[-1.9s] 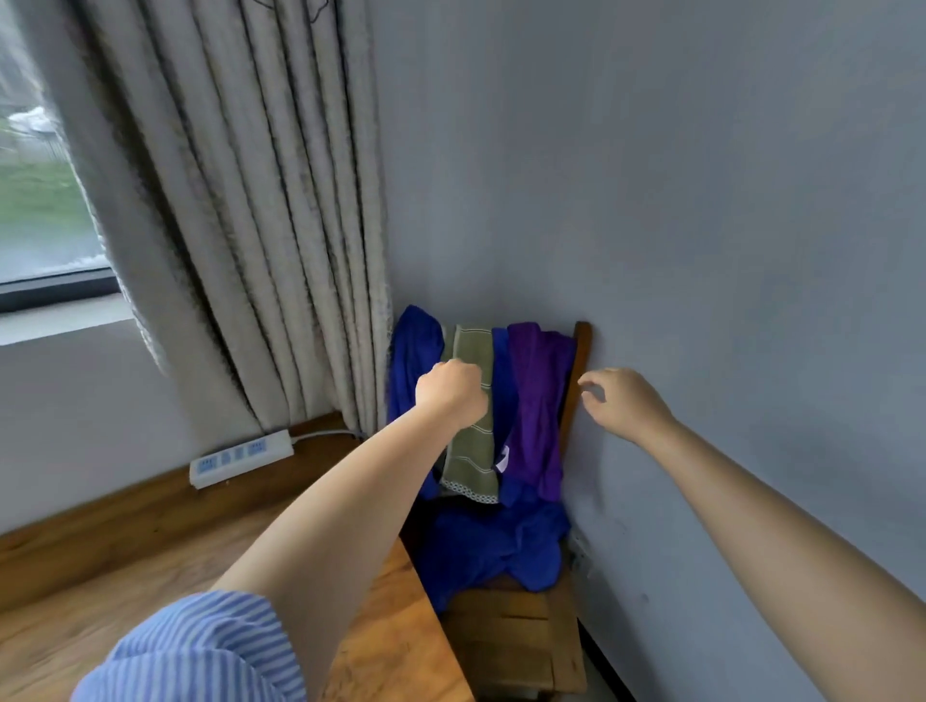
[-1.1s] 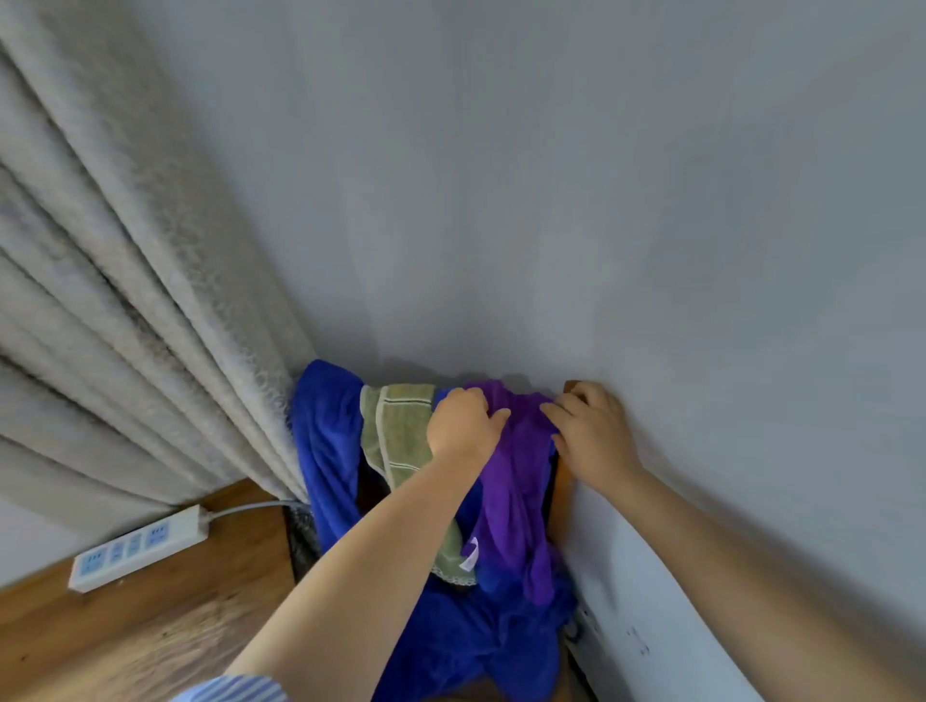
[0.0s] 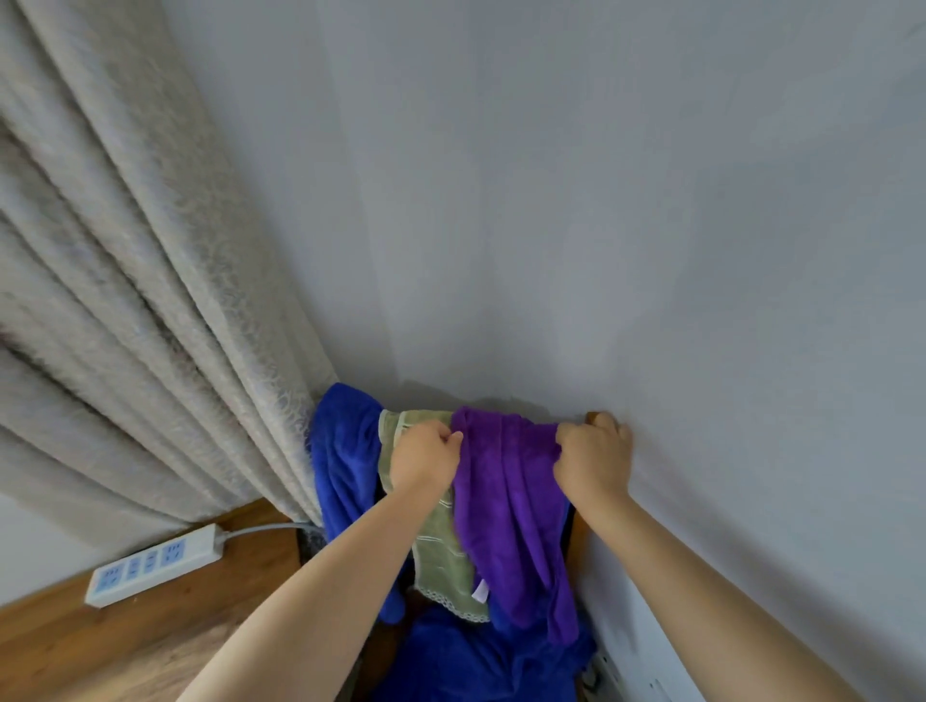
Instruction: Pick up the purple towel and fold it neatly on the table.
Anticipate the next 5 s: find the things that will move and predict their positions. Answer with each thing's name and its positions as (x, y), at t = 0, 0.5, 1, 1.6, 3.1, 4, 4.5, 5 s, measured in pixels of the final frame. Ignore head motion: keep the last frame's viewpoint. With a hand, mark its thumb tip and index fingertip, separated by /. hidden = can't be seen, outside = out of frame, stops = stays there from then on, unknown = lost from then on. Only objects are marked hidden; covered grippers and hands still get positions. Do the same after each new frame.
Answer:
purple towel: (512, 510) (515, 484) outside hidden outside outside outside outside
left hand: (458, 429)/(457, 449) (420, 345)/(434, 368) outside unknown
right hand: (576, 451)/(564, 443) (552, 378)/(539, 381) (87, 502)/(18, 501) outside outside outside outside outside

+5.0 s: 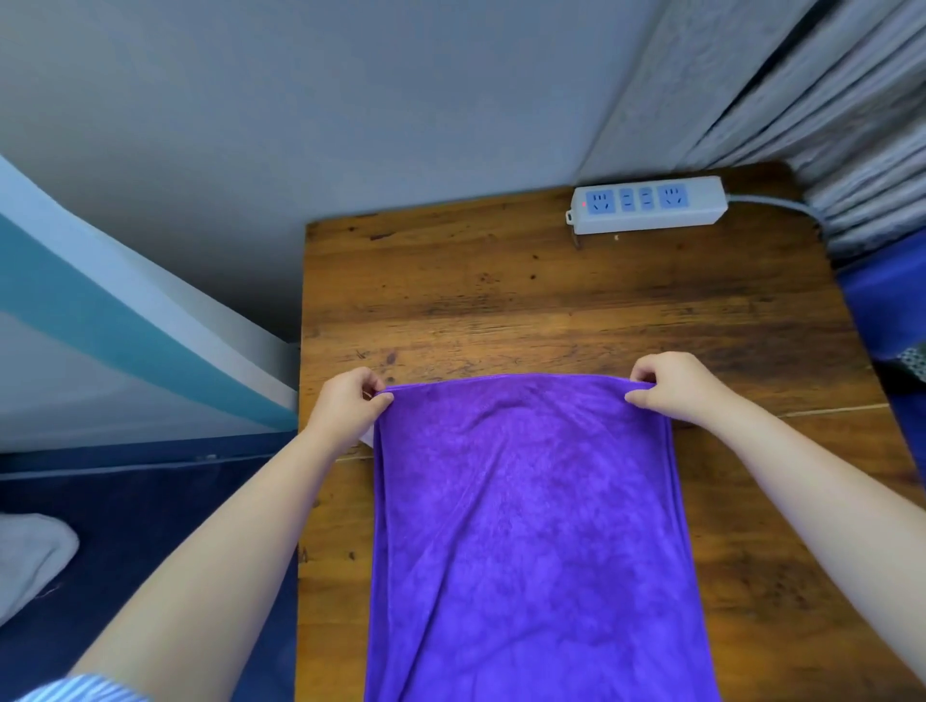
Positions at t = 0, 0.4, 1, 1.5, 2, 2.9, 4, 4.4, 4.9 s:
purple towel: (535, 538) (533, 555) (535, 525) (486, 430) (488, 650) (487, 400) (504, 505) (507, 512) (507, 512)
left hand: (388, 394)/(385, 399) (375, 399)/(379, 383) (312, 359)/(322, 353) outside/(34, 353) outside (231, 515)/(271, 492) outside/(352, 666) (409, 531)/(411, 504) (473, 385)/(465, 353)
right hand: (626, 392)/(630, 396) (661, 390)/(661, 392) (717, 333)/(693, 317) outside/(880, 337) outside (796, 457)/(779, 455) outside (615, 582)/(619, 581) (512, 391)/(504, 352)

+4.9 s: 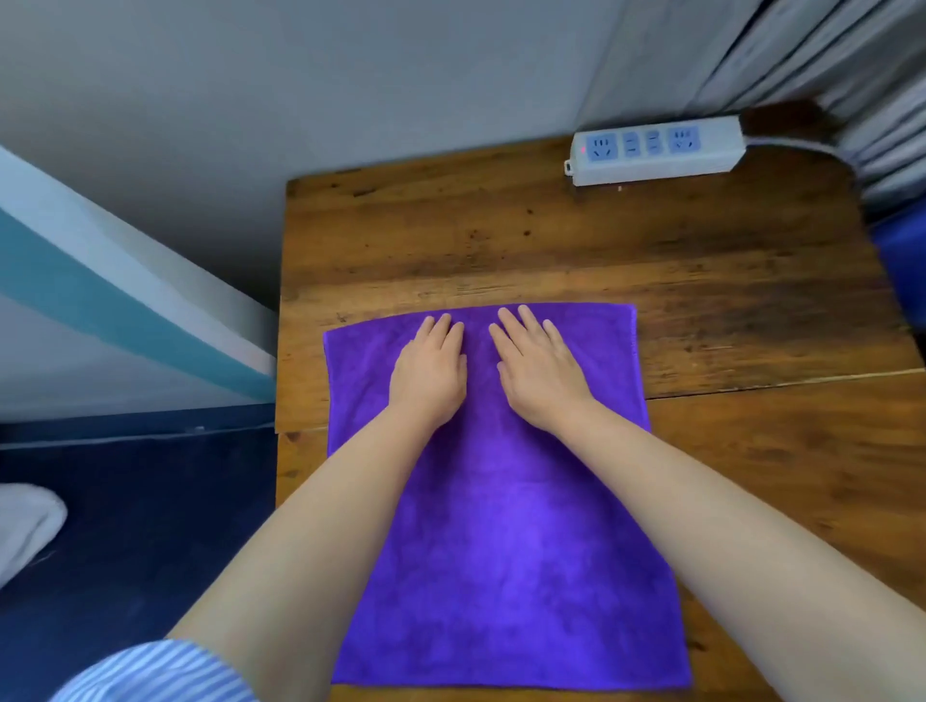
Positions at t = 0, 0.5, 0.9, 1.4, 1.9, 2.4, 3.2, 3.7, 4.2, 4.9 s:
purple towel: (499, 489) (499, 489) (488, 478) (490, 491) (481, 579) (484, 601) (486, 591) (495, 574) (495, 574) (506, 578)
left hand: (459, 348)/(452, 315) (419, 353)/(413, 319) (366, 328)/(352, 304) (340, 344)/(340, 336) (304, 531)/(298, 519) (304, 677)/(304, 673) (352, 674)/(340, 674) (423, 523)/(404, 466) (418, 533)/(393, 478) (545, 537)/(539, 494)
right hand: (500, 355)/(493, 313) (559, 341)/(566, 308) (601, 311)/(604, 276) (638, 323)/(633, 317) (706, 500)/(698, 482) (725, 662)/(708, 651) (629, 686)/(614, 645) (511, 556)/(507, 467) (668, 529)/(702, 481) (651, 634)/(679, 610)

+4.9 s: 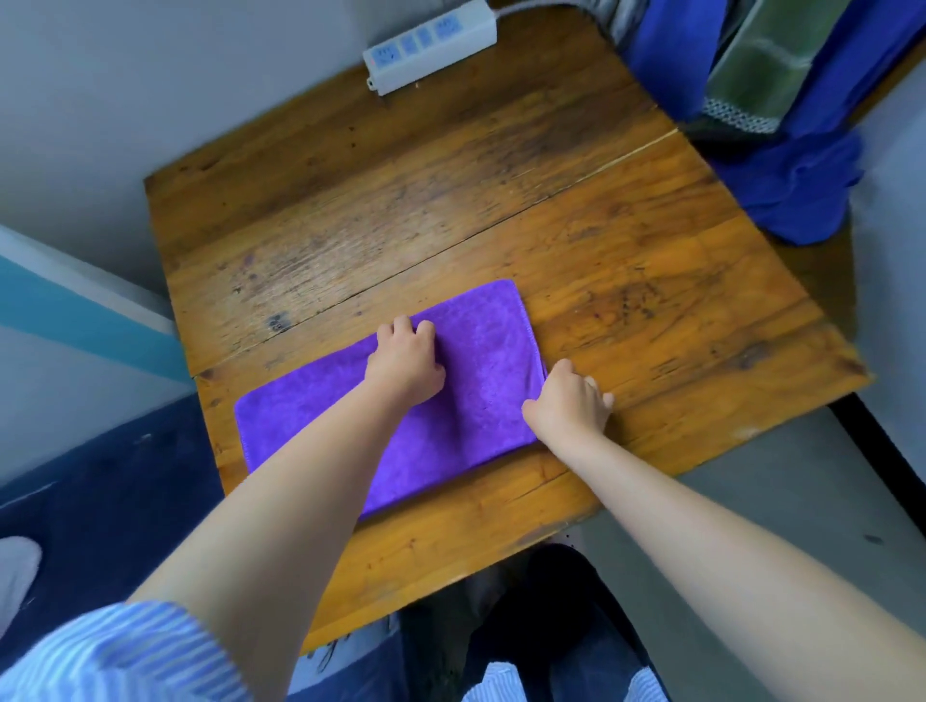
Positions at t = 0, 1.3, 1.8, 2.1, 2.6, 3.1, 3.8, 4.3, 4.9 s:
purple towel: (412, 408) (490, 375) (446, 430) (443, 427) (442, 431) (452, 428) (469, 424) (425, 509) outside
left hand: (430, 361)/(420, 336) (450, 221)/(458, 218) (338, 410)/(339, 415) (320, 438)/(328, 429) (343, 431)/(331, 423) (352, 439)/(344, 439) (359, 439)/(347, 434) (324, 561)/(299, 583) unknown
right hand: (532, 398)/(554, 377) (618, 267)/(609, 259) (488, 499)/(486, 502) (451, 532)/(450, 545) (448, 473)/(457, 461) (473, 417)/(487, 357) (428, 348)/(416, 342) (393, 427)/(375, 427) unknown

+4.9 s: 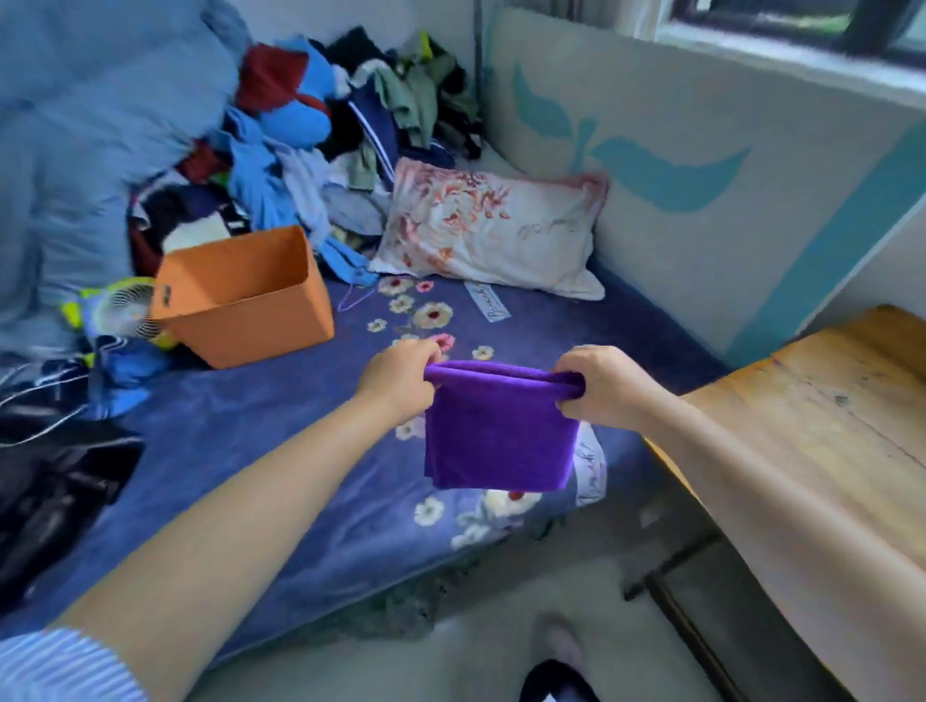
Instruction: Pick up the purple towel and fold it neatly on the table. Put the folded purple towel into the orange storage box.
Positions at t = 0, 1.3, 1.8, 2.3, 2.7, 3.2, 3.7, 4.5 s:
purple towel: (499, 426) (149, 194) (213, 240) (273, 294) (280, 299) (288, 298) stops
left hand: (427, 375)/(432, 375) (125, 200)/(126, 197) (195, 244)/(200, 246) (259, 295)/(258, 303) (266, 297)/(258, 297) (288, 315)/(281, 301) (272, 303)/(271, 301) (195, 177)/(206, 176)
right hand: (561, 401)/(561, 389) (210, 186)/(199, 177) (257, 229)/(260, 228) (300, 282)/(310, 282) (311, 291)/(314, 282) (296, 307)/(307, 295) (294, 290)/(297, 282) (254, 163)/(257, 158)

